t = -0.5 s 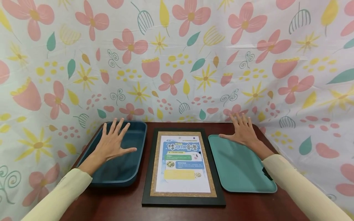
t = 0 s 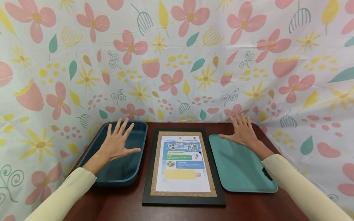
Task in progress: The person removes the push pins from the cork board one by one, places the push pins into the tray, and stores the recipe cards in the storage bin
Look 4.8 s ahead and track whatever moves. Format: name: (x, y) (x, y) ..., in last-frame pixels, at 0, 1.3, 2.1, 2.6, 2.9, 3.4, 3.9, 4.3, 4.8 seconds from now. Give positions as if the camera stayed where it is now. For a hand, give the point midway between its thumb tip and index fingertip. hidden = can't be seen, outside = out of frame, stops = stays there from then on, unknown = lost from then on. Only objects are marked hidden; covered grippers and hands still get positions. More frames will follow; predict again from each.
left hand: (142, 137) (153, 141) (159, 143) unknown
right hand: (231, 125) (223, 126) (217, 126) (214, 127) (212, 128) (208, 129) (203, 131) (200, 132) (196, 133)

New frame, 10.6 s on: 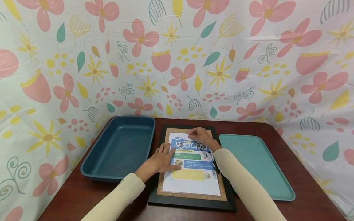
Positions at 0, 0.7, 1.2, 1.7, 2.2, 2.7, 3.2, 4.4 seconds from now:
small silver push pin: (189, 135) (189, 135) (189, 135) (188, 136) (189, 135) (193, 133) (198, 131) (212, 131)
right hand: (195, 136) (195, 136) (195, 137) (195, 136) (196, 136) (199, 133) (205, 131) (220, 131)

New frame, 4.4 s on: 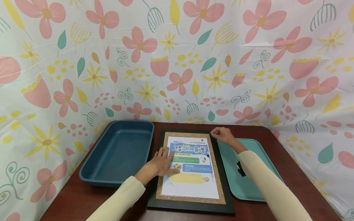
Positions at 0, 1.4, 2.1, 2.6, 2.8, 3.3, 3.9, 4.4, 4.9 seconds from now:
small silver push pin: (210, 134) (218, 139) (219, 141) (220, 141) (220, 141) hidden hidden hidden hidden
right hand: (218, 134) (227, 140) (227, 142) (227, 142) (227, 141) (224, 140) (217, 139) (213, 139) (210, 139)

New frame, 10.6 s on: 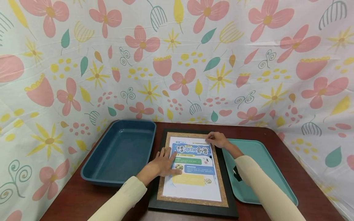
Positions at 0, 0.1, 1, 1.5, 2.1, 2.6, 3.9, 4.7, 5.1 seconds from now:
small dark push pin: (206, 139) (206, 139) (208, 138) (210, 138) (213, 138) (217, 138) (223, 143) (225, 145) (225, 146)
right hand: (212, 140) (212, 140) (214, 139) (216, 138) (220, 139) (223, 140) (230, 144) (231, 147) (231, 147)

